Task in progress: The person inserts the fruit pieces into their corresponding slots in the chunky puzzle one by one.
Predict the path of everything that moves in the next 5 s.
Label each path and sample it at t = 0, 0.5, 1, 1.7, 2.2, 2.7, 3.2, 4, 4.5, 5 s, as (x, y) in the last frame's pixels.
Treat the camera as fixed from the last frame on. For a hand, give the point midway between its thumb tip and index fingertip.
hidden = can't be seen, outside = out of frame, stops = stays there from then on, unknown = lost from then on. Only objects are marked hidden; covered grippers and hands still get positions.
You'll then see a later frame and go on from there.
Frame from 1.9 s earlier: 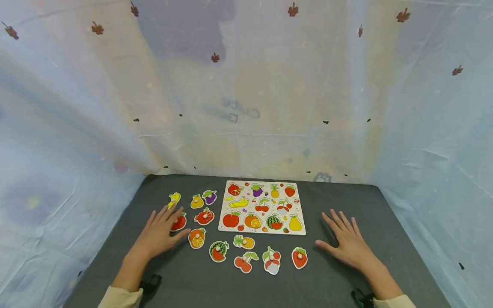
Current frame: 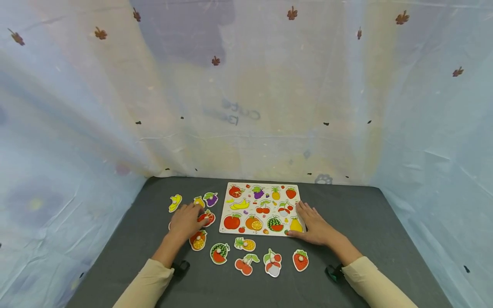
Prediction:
red pomegranate puzzle piece: (206, 218) (206, 218) (208, 218) (214, 207) (219, 199) (229, 194) (235, 192) stops
left hand: (201, 219) (202, 221) (202, 221) (208, 208) (215, 199) (225, 193) (230, 192) stops

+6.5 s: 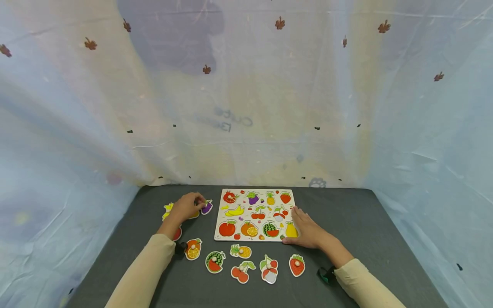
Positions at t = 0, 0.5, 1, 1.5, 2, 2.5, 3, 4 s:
purple grape puzzle piece: (206, 207) (206, 207) (206, 208) (206, 207) (210, 205) (220, 201) (232, 198) (248, 199)
left hand: (201, 205) (201, 206) (201, 207) (202, 206) (206, 204) (217, 201) (229, 197) (245, 198)

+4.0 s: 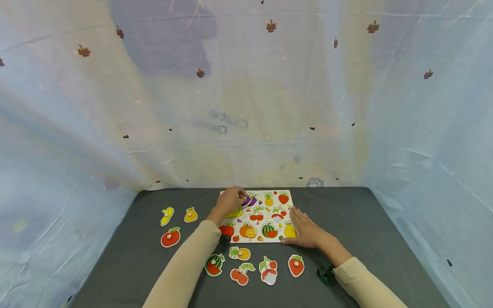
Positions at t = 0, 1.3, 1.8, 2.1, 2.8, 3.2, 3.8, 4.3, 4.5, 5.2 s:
left hand: (243, 200) (249, 200) (249, 199) (246, 200) (230, 205) (227, 213) (229, 228) stops

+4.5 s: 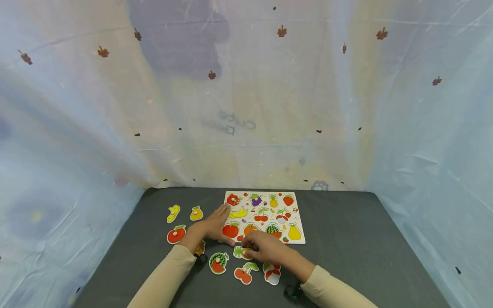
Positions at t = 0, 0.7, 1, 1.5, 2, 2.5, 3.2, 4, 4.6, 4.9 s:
pineapple puzzle piece: (243, 252) (243, 253) (244, 251) (255, 240) (267, 221) (273, 210) (273, 202) stops
right hand: (240, 253) (240, 256) (241, 255) (251, 241) (263, 223) (269, 210) (271, 202) (270, 203) (271, 203) (274, 205)

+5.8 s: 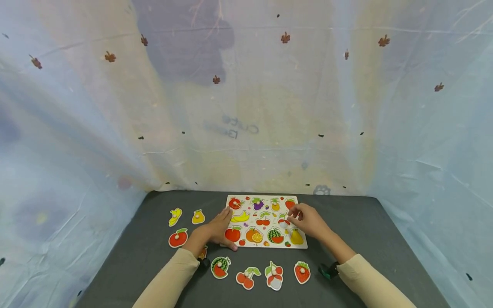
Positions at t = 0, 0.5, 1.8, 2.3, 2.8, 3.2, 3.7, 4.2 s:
strawberry puzzle piece: (302, 272) (302, 272) (302, 272) (302, 272) (300, 264) (297, 248) (297, 233) (294, 218)
right hand: (286, 220) (292, 237) (299, 273) (300, 274) (298, 265) (296, 248) (295, 234) (292, 219)

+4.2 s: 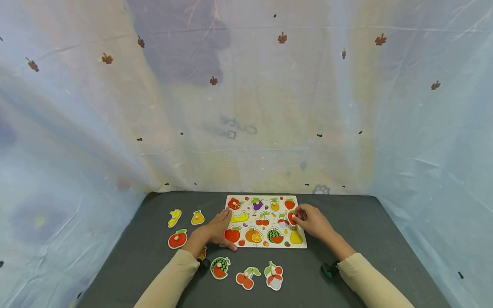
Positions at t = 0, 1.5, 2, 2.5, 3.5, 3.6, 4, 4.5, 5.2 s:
strawberry puzzle piece: (293, 218) (290, 203) stops
right hand: (291, 219) (288, 203) (288, 204) (287, 204) (290, 213) (290, 214) (291, 222) (289, 230) (290, 234)

